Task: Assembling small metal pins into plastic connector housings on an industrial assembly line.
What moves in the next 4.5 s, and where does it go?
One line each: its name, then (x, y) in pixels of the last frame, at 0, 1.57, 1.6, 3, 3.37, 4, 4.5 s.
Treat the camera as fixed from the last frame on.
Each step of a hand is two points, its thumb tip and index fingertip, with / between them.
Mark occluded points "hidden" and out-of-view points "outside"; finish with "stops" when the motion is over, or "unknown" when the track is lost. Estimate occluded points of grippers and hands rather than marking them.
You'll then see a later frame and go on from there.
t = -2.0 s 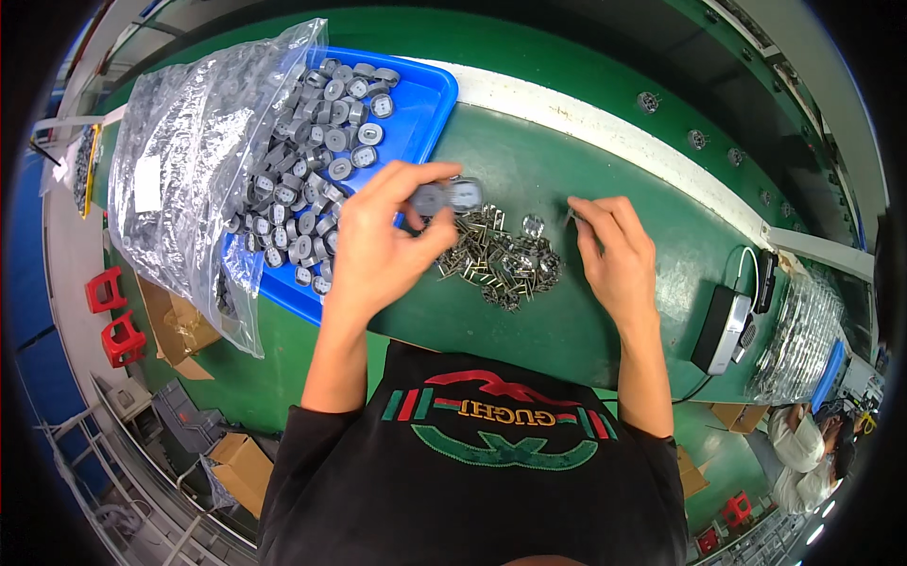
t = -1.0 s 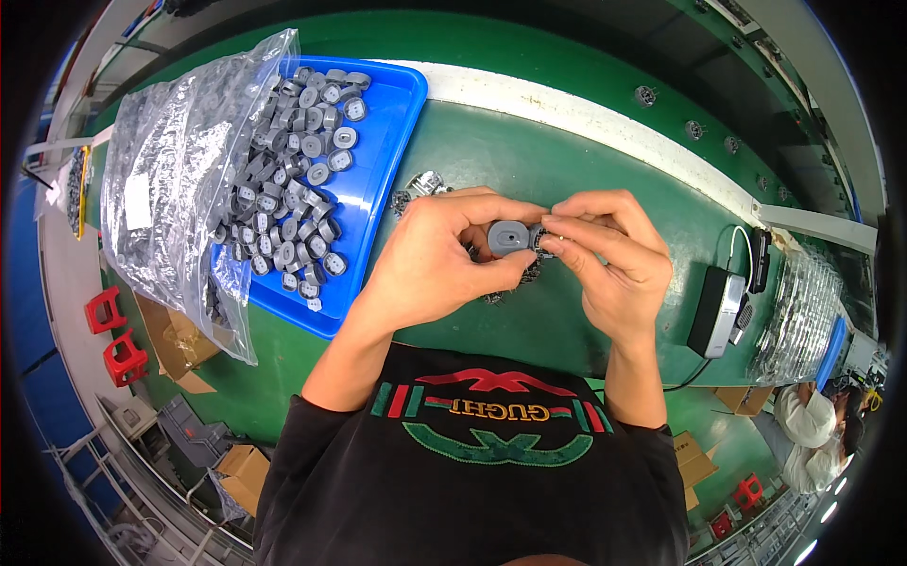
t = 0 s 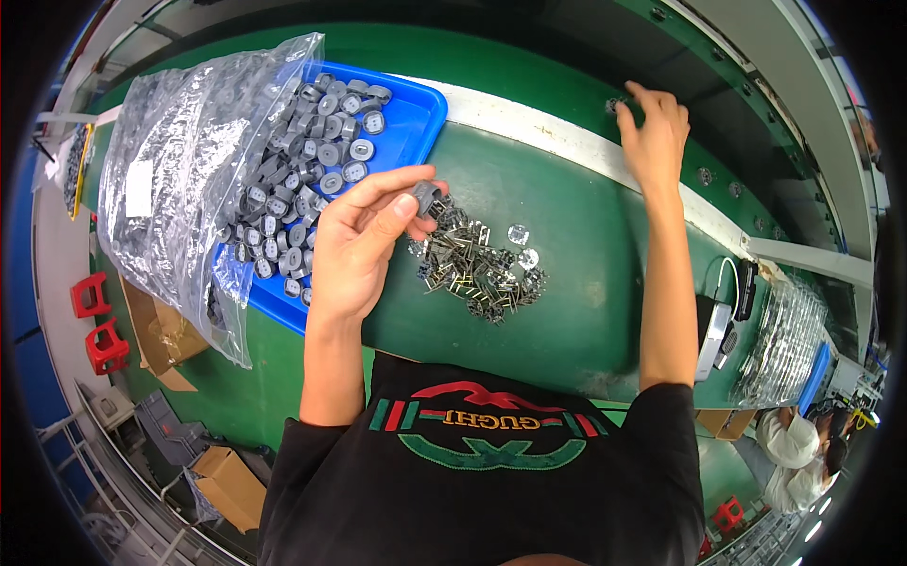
gray plastic connector housing: (615, 106) (688, 148) stops
gray plastic connector housing: (424, 197) (565, 257) (568, 259) (617, 99) (657, 129) stops
gray plastic connector housing: hidden hidden hidden hidden (401, 170) (546, 255) (548, 248)
metal pin insert: (615, 106) (648, 126) (648, 126) hidden hidden hidden hidden
metal pin insert: hidden (578, 272) (579, 270) (616, 99) (635, 111) stops
metal pin insert: hidden hidden hidden hidden (515, 265) (558, 257) (552, 246)
left hand: (407, 201)/(427, 170) (522, 254)/(543, 220) (524, 257)/(544, 222) (354, 186)/(343, 164) (397, 194)/(385, 179) (523, 275)/(548, 223) (522, 262)/(534, 222)
right hand: (611, 113)/(614, 92) (564, 267)/(584, 253) (565, 266)/(583, 254) (600, 100)/(608, 89) (523, 274)/(519, 257) (563, 259)/(568, 245) (537, 248)/(539, 226)

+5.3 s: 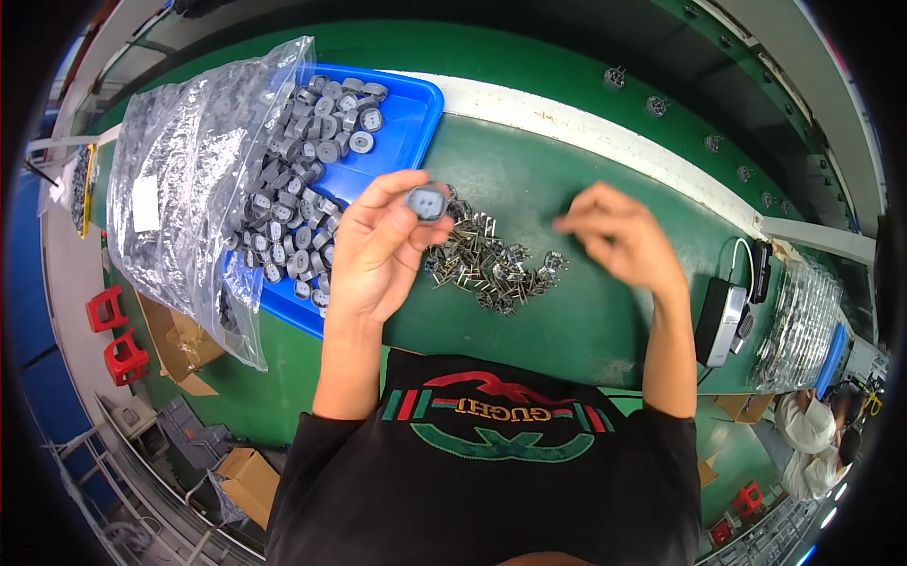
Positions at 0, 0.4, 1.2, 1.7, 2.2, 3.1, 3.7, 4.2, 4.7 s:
gray plastic connector housing: (427, 204) (507, 211) (544, 253) (517, 223) (605, 75) (702, 134) stops
gray plastic connector housing: hidden hidden hidden hidden hidden (357, 143) (474, 224) (535, 261) (546, 297)
metal pin insert: (554, 262) (566, 251) (545, 244) (518, 213) (603, 74) (635, 92) stops
metal pin insert: hidden hidden hidden hidden hidden (559, 228) (535, 235) (563, 271) (555, 307)
left hand: (397, 206)/(422, 171) (447, 205)/(478, 165) (515, 239)/(530, 200) (493, 216)/(495, 175) (360, 154)/(365, 127) (357, 158)/(362, 127) (439, 225)/(464, 164) (496, 233)/(538, 209) (524, 245)/(566, 244)
right hand: (587, 231)/(570, 218) (575, 262)/(571, 246) (553, 234)/(563, 227) (524, 198)/(522, 179) (607, 65)/(617, 57) (565, 222)/(573, 216) (540, 226)/(553, 213) (581, 259)/(581, 243) (575, 290)/(573, 271)

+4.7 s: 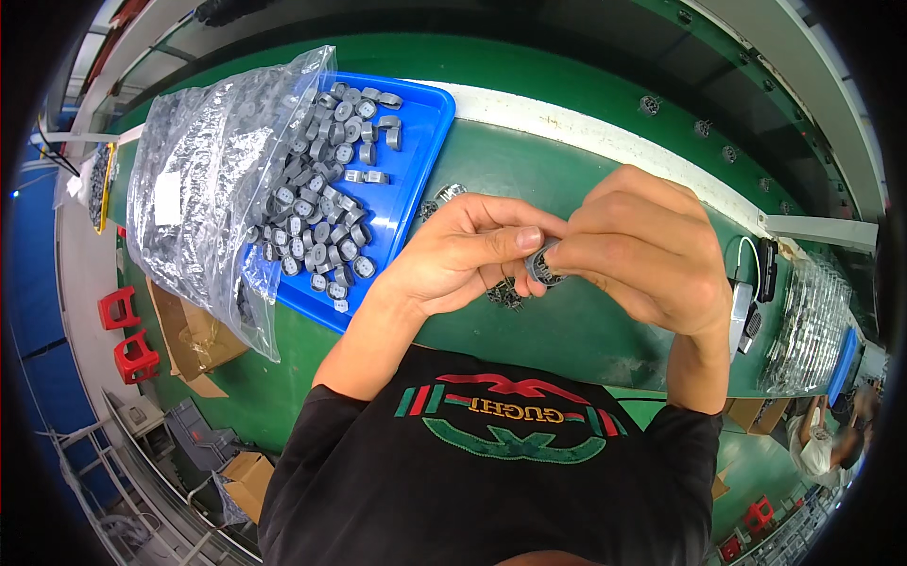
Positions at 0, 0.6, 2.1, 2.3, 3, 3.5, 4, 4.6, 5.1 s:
gray plastic connector housing: (543, 265) (547, 200) (703, 138) stops
gray plastic connector housing: hidden hidden (539, 235) (552, 247) (523, 207) (601, 88) (660, 117) stops
gray plastic connector housing: hidden hidden (507, 247) (519, 254) (492, 217) (415, 173) (482, 188) (527, 213) (582, 82)
metal pin insert: (548, 266) (541, 195) (630, 94) (630, 94) (630, 94) hidden hidden hidden hidden
metal pin insert: hidden hidden (559, 200) (554, 212) (538, 180) (598, 85) (604, 84) (604, 84) hidden
metal pin insert: hidden hidden (544, 191) (544, 191) (544, 191) (544, 191) (546, 209) (529, 205) (582, 82)
left hand: (525, 229)/(565, 230) (515, 188)/(529, 171) (532, 262)/(542, 205) (540, 265)/(548, 217) (506, 224)/(499, 198) (411, 182)/(414, 153) (443, 184)/(473, 156) (507, 215)/(523, 188) (411, 148)/(413, 115)
right hand: (574, 268)/(569, 246) (547, 206)/(540, 174) (569, 223)/(569, 208) (572, 236)/(573, 222) (532, 202)/(528, 187) (596, 85)/(604, 69) (561, 220)/(553, 207) (541, 209)/(545, 192) (584, 84)/(591, 83)

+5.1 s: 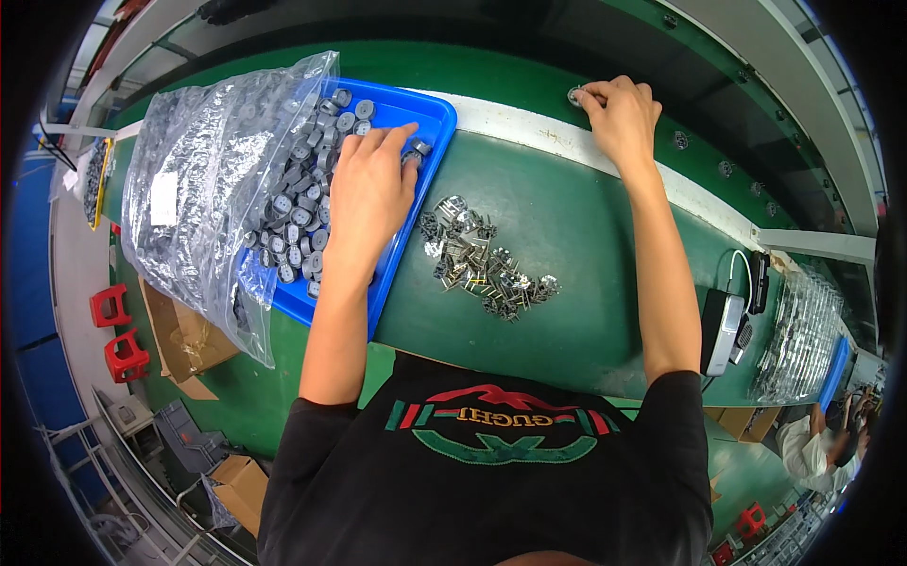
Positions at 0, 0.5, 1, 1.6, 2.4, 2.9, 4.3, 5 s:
gray plastic connector housing: (578, 96) (711, 166) stops
gray plastic connector housing: hidden hidden (425, 127) (562, 196) (684, 284) (707, 268) (601, 70) (645, 102)
gray plastic connector housing: hidden hidden hidden (501, 208) (566, 232) (588, 229) (472, 219) (509, 221)
metal pin insert: (578, 96) (606, 114) (606, 114) (606, 114) (606, 114) (606, 114) hidden hidden
metal pin insert: hidden hidden (553, 216) (584, 237) (696, 298) (708, 277) hidden (639, 99)
left hand: (409, 161)/(412, 127) (423, 149)/(413, 128) (431, 133)/(422, 115) (508, 236)/(526, 180) (562, 246)/(571, 208) (619, 266)/(634, 214) (439, 192)/(471, 199) (470, 204)/(487, 182)
right hand: (580, 98)/(586, 97) (507, 235)/(500, 217) (562, 240)/(555, 226) (572, 247)/(576, 238) (609, 255)/(611, 242) (662, 262)/(680, 257) (570, 66)/(576, 67) (522, 286)/(532, 268)

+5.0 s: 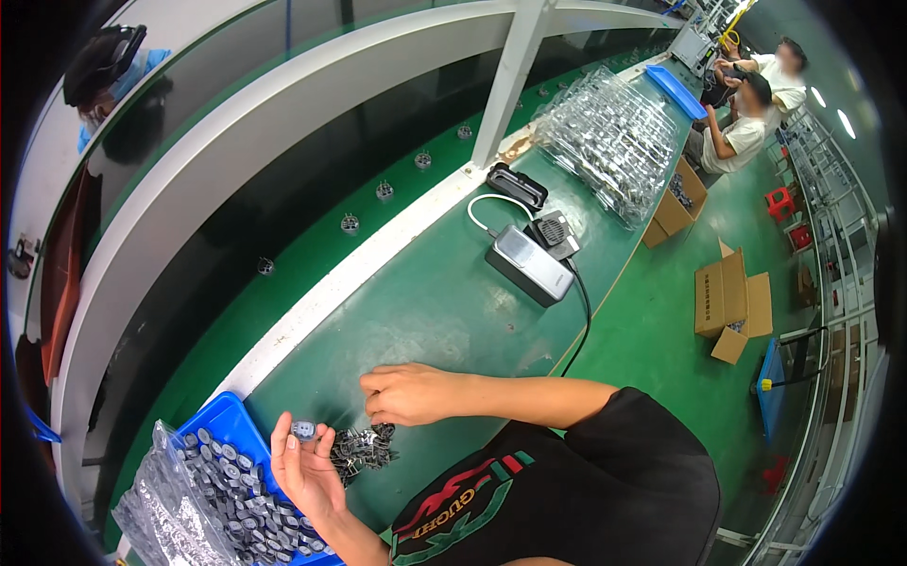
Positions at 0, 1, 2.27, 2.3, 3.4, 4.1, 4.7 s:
gray plastic connector housing: (302, 429) (328, 420) (352, 400) (351, 396) (361, 220) stops
gray plastic connector housing: hidden hidden hidden hidden (242, 475) (252, 451) (291, 429)
gray plastic connector housing: hidden hidden hidden hidden hidden (289, 455) (311, 441)
metal pin insert: hidden (401, 349) (340, 406) (339, 403) (314, 260) stops
metal pin insert: hidden hidden hidden hidden (395, 399) (418, 382) (395, 368)
left hand: (285, 438)/(283, 410) (300, 440)/(297, 411) (319, 427)/(309, 406) (318, 426)/(309, 406) (262, 474)/(243, 458) (259, 443)/(266, 416) (290, 429)/(298, 401)
right hand: (381, 427)/(374, 410) (402, 356)/(390, 350) (326, 408)/(317, 400) (327, 410)/(319, 402) (396, 393)/(382, 381) (415, 392)/(400, 381) (415, 363)/(403, 339)

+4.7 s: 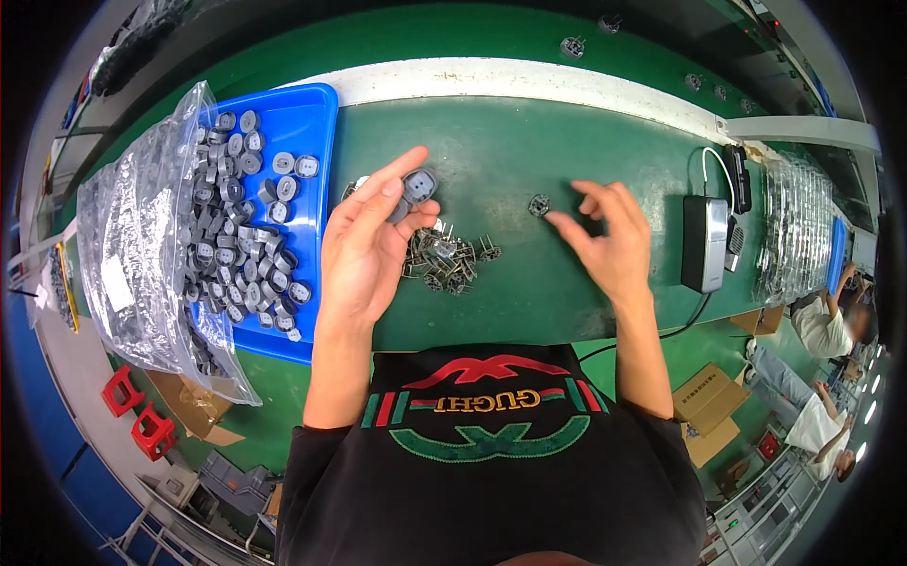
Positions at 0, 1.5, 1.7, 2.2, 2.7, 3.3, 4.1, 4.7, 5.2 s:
gray plastic connector housing: (419, 184) (507, 217) (500, 220) (513, 226) (574, 42) (581, 33) stops
gray plastic connector housing: (397, 209) (474, 217) (472, 218) (473, 212) (404, 172) (369, 194) (442, 196) (504, 215) (488, 206)
metal pin insert: (539, 205) (509, 219) (504, 221) (513, 223) (569, 44) (581, 33) stops
metal pin insert: hidden hidden hidden hidden hidden (488, 250) (559, 195) (515, 220) (495, 205)
left hand: (388, 178)/(415, 153) (489, 224)/(496, 186) (488, 225)/(494, 186) (489, 222)/(497, 187) (416, 182)/(411, 147) (386, 213)/(371, 164) (434, 207)/(436, 168) (494, 241)/(493, 181) (487, 233)/(486, 177)
right hand: (559, 219)/(576, 189) (528, 217)/(530, 206) (521, 216)/(523, 205) (521, 209)/(526, 196) (545, 53)/(549, 46) (509, 239)/(500, 206) (553, 199)/(558, 188) (528, 221)/(535, 204) (497, 200)/(505, 172)

